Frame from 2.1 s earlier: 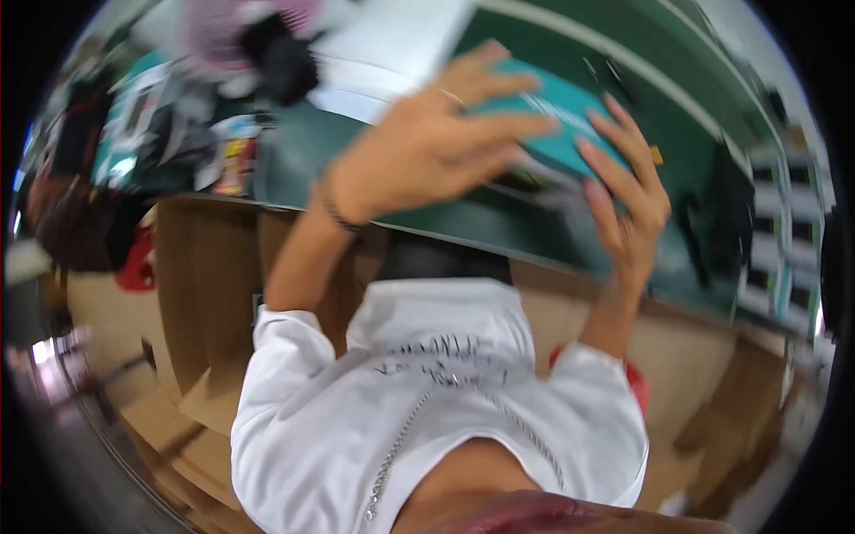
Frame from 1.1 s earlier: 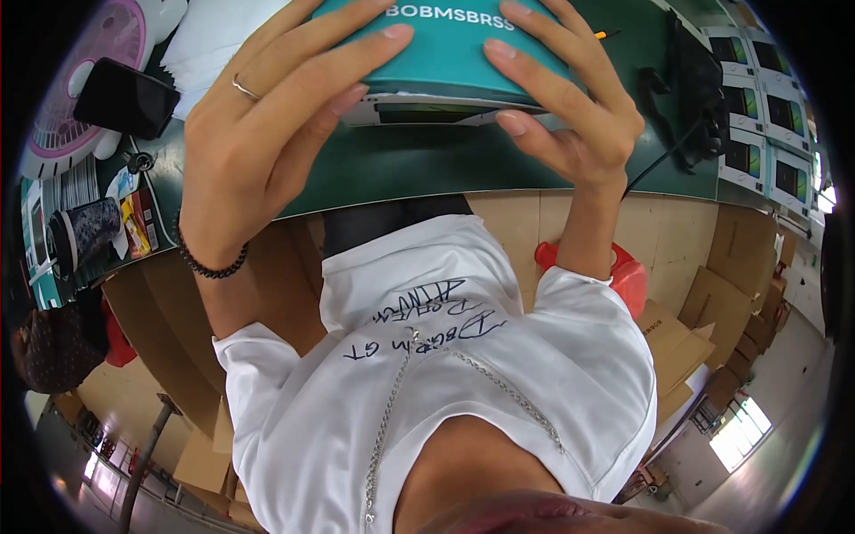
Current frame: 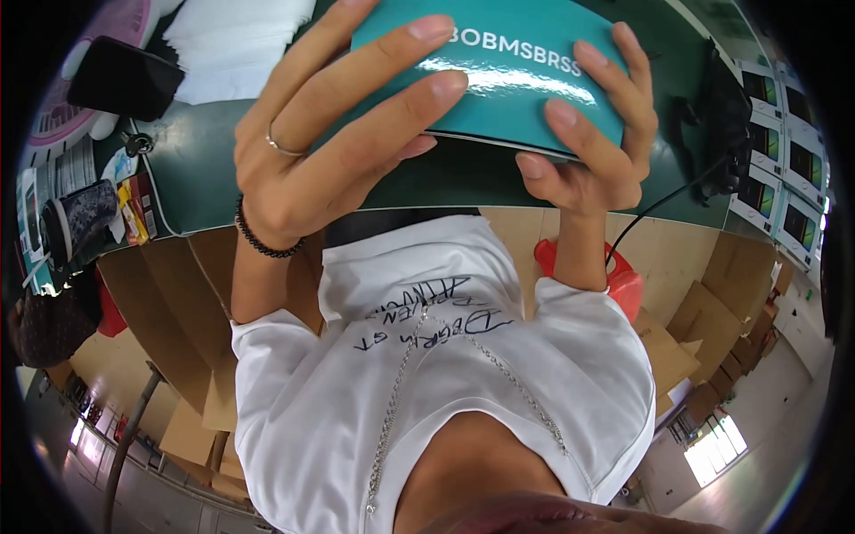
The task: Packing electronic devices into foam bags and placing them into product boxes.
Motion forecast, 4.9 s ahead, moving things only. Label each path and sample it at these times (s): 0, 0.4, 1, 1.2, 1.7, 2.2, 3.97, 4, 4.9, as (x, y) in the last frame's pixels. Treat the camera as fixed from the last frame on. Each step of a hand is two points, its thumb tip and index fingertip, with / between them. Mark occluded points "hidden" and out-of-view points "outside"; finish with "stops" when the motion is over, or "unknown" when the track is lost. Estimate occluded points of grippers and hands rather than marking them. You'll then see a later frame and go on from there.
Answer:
teal and white product box: (488, 77) (501, 70) (494, 68) (549, 94) outside outside outside outside outside
left hand: (424, 106)/(445, 69) (439, 128)/(475, 91) (481, 154)/(482, 89) (549, 88)/(549, 32) outside unknown
right hand: (518, 156)/(558, 98) (511, 153)/(552, 102) (514, 158)/(587, 53) (581, 96)/(592, 57) outside outside outside outside outside

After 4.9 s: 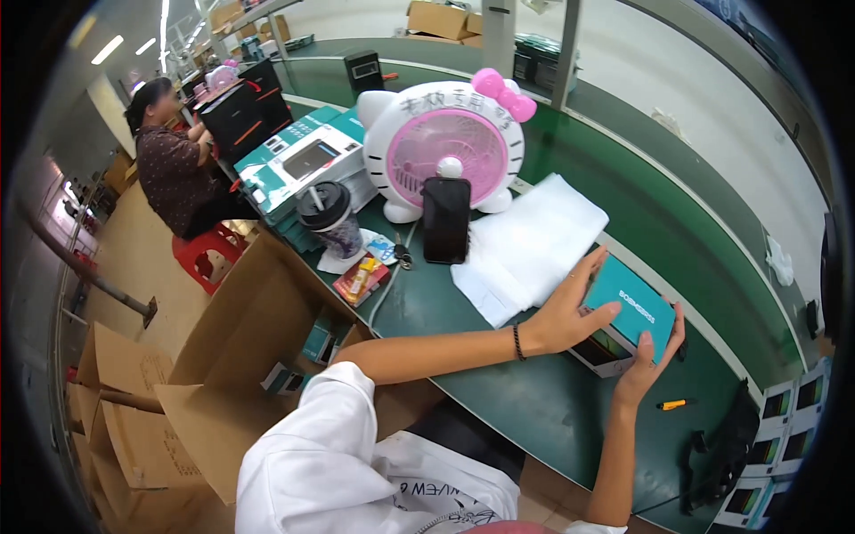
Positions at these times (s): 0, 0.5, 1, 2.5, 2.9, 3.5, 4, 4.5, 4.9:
left hand: (615, 311)/(605, 253) (610, 316)/(605, 258) (613, 320)/(602, 251) (472, 244)/(417, 201) (471, 246)/(419, 203) (472, 243)/(422, 199) (474, 245)/(420, 203) (626, 289)/(617, 237) (615, 287)/(605, 236)
right hand: (648, 334)/(677, 305) (644, 339)/(675, 305) (650, 333)/(678, 301) (659, 307)/(676, 284) (657, 308)/(676, 286) (656, 313)/(674, 288) stops

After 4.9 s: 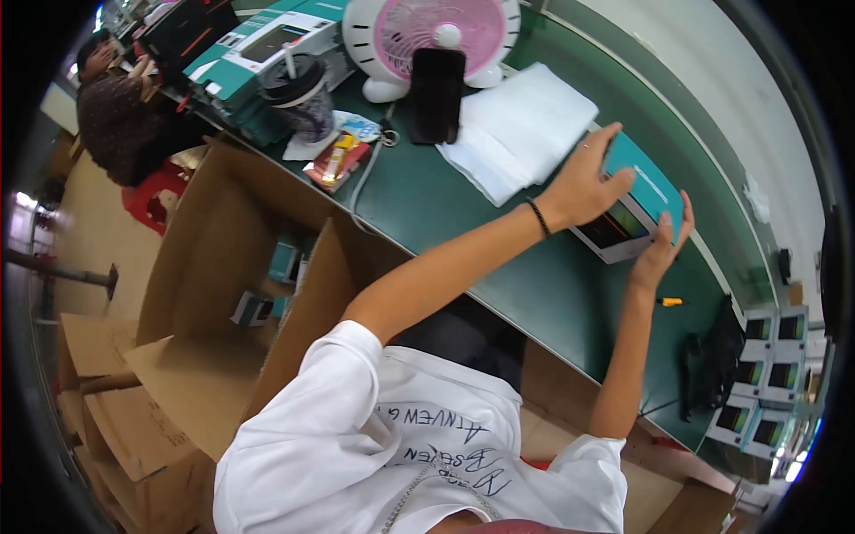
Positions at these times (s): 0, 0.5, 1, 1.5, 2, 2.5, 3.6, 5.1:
black smartphone: (436, 95) (436, 95) (436, 135) (433, 147) (442, 78) (437, 73) (440, 90) (440, 90)
left hand: (630, 177)/(615, 127) (620, 191)/(592, 126) (454, 174)/(416, 118) (457, 184)/(397, 111) (469, 110)/(417, 62) (470, 87)/(410, 62) (550, 248)/(551, 215) (542, 238)/(549, 209)

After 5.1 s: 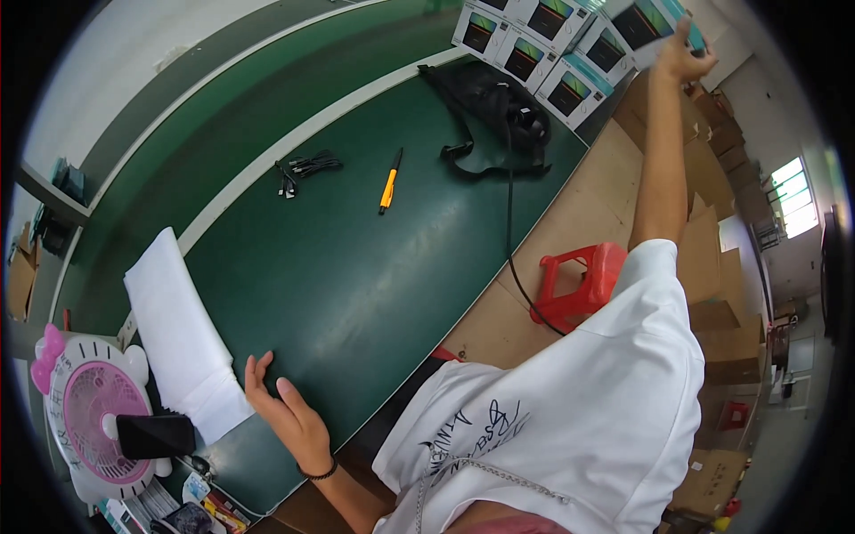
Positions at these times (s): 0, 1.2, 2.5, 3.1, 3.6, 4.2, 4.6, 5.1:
black speaker with orange strap: hidden (45, 381) (45, 381) (53, 307) (75, 238) (268, 276) (274, 280) (275, 340)
white foam bag: hidden hidden hidden hidden (183, 330) (185, 315) (181, 313) (180, 310)
left hand: (279, 380)/(252, 358) (219, 344)/(191, 335) (215, 319)/(185, 311) (217, 328)/(188, 319) (211, 335)/(187, 326) (182, 339)/(173, 334) (168, 331)/(158, 323) (156, 316)/(160, 302)
right hand: (675, 17)/(700, 41) outside (51, 256)/(41, 232) (64, 300)/(50, 255) (75, 219)/(81, 165) (260, 305)/(274, 230) (313, 309)/(275, 253) (339, 303)/(347, 236)

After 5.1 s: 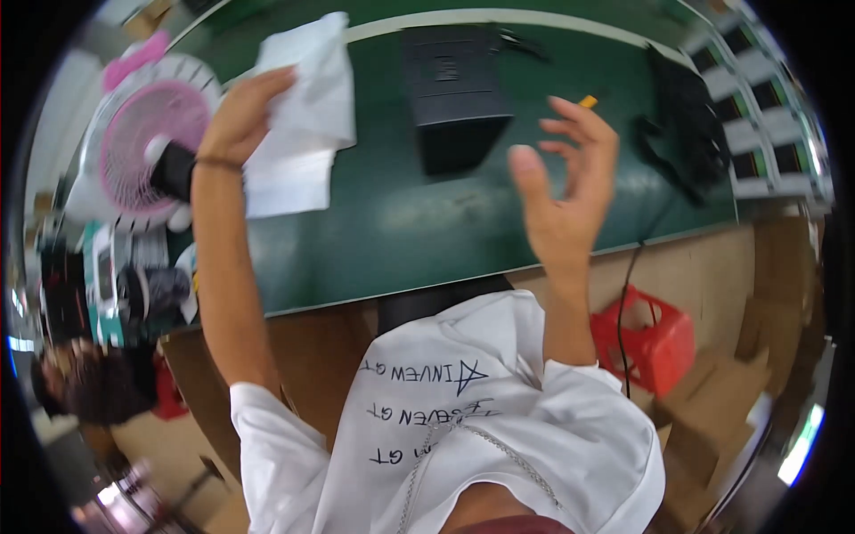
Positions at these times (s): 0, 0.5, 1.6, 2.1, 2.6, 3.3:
black speaker with orange strap: (454, 96) (454, 96) (454, 96) (454, 96) (454, 96) (449, 118)
white foam bag: (307, 87) (281, 100) (431, 320) (433, 261) (486, 122) (448, 102)
left hand: (280, 78)/(290, 73) (234, 71)/(255, 38) (363, 322)/(353, 300) (317, 224)/(335, 216) (374, 48)/(381, 58) (443, 176)/(406, 68)
right hand: (505, 150)/(552, 100) (345, 66)/(361, 19) (503, 328)/(470, 259) (514, 183)/(523, 170) (504, 43)/(493, 47) (463, 174)/(447, 71)

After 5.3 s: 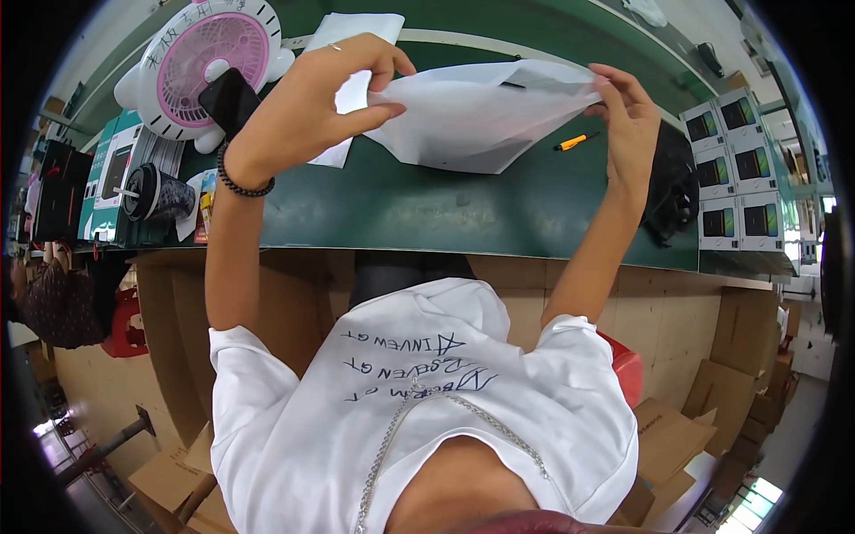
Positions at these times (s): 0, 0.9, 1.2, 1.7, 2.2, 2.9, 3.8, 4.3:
black speaker with orange strap: (468, 123) hidden hidden hidden hidden hidden (661, 112) (540, 88)
white foam bag: (481, 115) (498, 116) (503, 110) (510, 105) (499, 130) (551, 101) (669, 114) (547, 78)
teal and white product box: hidden (256, 380) (256, 380) (338, 358) (345, 349) (269, 232) (474, 116) (474, 150)
large open cardboard carton: (187, 327) (187, 327) (236, 378) (216, 344) stops
left hand: (398, 120)/(392, 90) (295, 305)/(256, 287) (301, 368)/(293, 362) (331, 363)/(317, 364) (343, 346)/(327, 347) (292, 294)/(203, 266) (462, 150)/(382, 65) (413, 91)/(398, 81)
right hand: (594, 84)/(589, 68) (544, 88)/(543, 70) (549, 78)/(552, 63) (556, 69)/(560, 60) (553, 99)/(550, 86) (637, 117)/(635, 103) (742, 159)/(740, 134) (686, 83)/(678, 60)

